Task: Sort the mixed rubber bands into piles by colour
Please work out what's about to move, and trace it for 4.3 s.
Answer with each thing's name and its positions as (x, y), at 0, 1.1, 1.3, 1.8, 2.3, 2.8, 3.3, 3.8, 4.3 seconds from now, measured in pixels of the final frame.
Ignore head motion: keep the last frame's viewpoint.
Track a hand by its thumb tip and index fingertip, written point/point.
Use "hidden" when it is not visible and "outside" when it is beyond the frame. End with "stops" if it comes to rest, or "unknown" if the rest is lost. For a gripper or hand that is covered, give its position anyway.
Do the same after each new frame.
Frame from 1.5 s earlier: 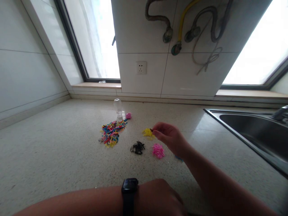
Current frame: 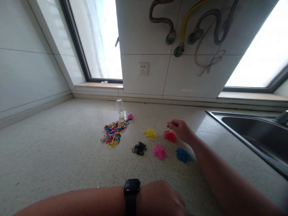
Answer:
blue rubber band: hidden hidden hidden (121, 129) (133, 128) (170, 152) (175, 159) (177, 159) (181, 160)
left hand: outside (130, 125)/(126, 126) (123, 126)/(119, 125) (120, 129)/(120, 128) (133, 130)/(134, 130) (169, 152)/(166, 149) (170, 153)/(172, 151) (172, 155)/(175, 151) (173, 157)/(177, 152)

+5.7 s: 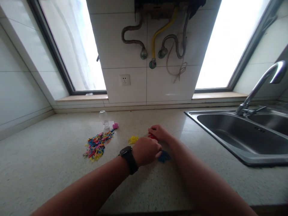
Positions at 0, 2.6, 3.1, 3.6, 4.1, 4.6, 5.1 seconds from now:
yellow rubber band: hidden (109, 137) (124, 135) (148, 135) (150, 139) (152, 137) (153, 138)
right hand: (148, 130)/(150, 135) (111, 140)/(111, 139) (124, 136)/(125, 136) (146, 137)/(148, 137) (148, 140)/(149, 139) (150, 139)/(151, 138) (150, 140)/(151, 139)

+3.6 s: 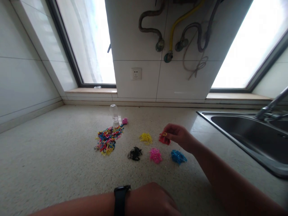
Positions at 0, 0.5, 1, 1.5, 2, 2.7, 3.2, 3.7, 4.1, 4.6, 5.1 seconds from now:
yellow rubber band: (164, 134) (168, 139) (171, 137) (172, 138) (171, 138) (169, 137) (167, 135) (178, 152) (173, 150) (150, 139) hidden
right hand: (163, 136)/(164, 136) (167, 140)/(166, 138) (169, 139)/(169, 138) (170, 139)/(169, 138) (170, 140)/(171, 137) (171, 140)/(172, 137) (168, 139)/(171, 136) (180, 152)/(179, 150) (172, 149)/(173, 147) (153, 139)/(152, 139) (161, 131)/(161, 131)

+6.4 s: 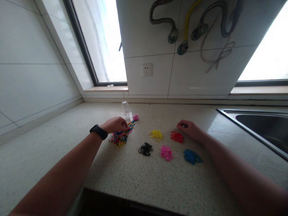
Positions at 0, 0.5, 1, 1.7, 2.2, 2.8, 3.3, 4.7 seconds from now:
red rubber band: hidden hidden (129, 124) (129, 124) (149, 125) (173, 148) (174, 143) (183, 142)
left hand: (128, 128)/(125, 127) (128, 125)/(125, 126) (129, 124)/(127, 125) (129, 124)/(128, 124) (147, 127)/(146, 126) (170, 150)/(169, 146) (171, 148)/(171, 144) (184, 147)/(182, 148)

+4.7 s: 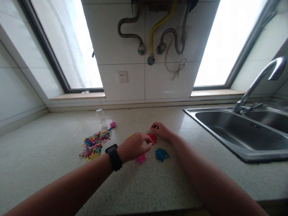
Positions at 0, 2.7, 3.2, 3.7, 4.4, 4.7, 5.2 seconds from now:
blue rubber band: hidden hidden (100, 135) (111, 134) (148, 133) (150, 127) (149, 127)
right hand: (152, 129)/(151, 129) (103, 136)/(102, 134) (101, 136)/(101, 136) (112, 134)/(113, 133) (150, 130)/(150, 130) (151, 127)/(151, 127) (152, 127)/(152, 129)

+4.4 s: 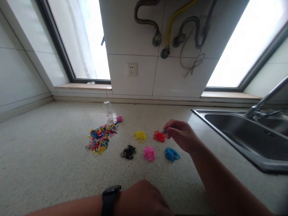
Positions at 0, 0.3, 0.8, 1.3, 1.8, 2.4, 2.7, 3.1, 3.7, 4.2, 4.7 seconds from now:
blue rubber band: (163, 131) (165, 125) (165, 125) (167, 126) (171, 147) hidden hidden hidden hidden hidden hidden
left hand: outside outside outside outside outside outside outside outside (134, 139)/(136, 139) (115, 127)/(112, 128) (116, 129)/(113, 129)
right hand: (166, 129)/(165, 128) (168, 125)/(166, 125) (169, 126)/(168, 127) (172, 126)/(170, 129) (175, 148)/(176, 147) (172, 143)/(176, 147) (168, 132)/(170, 137) (163, 127)/(166, 134) (163, 125)/(166, 132) stops

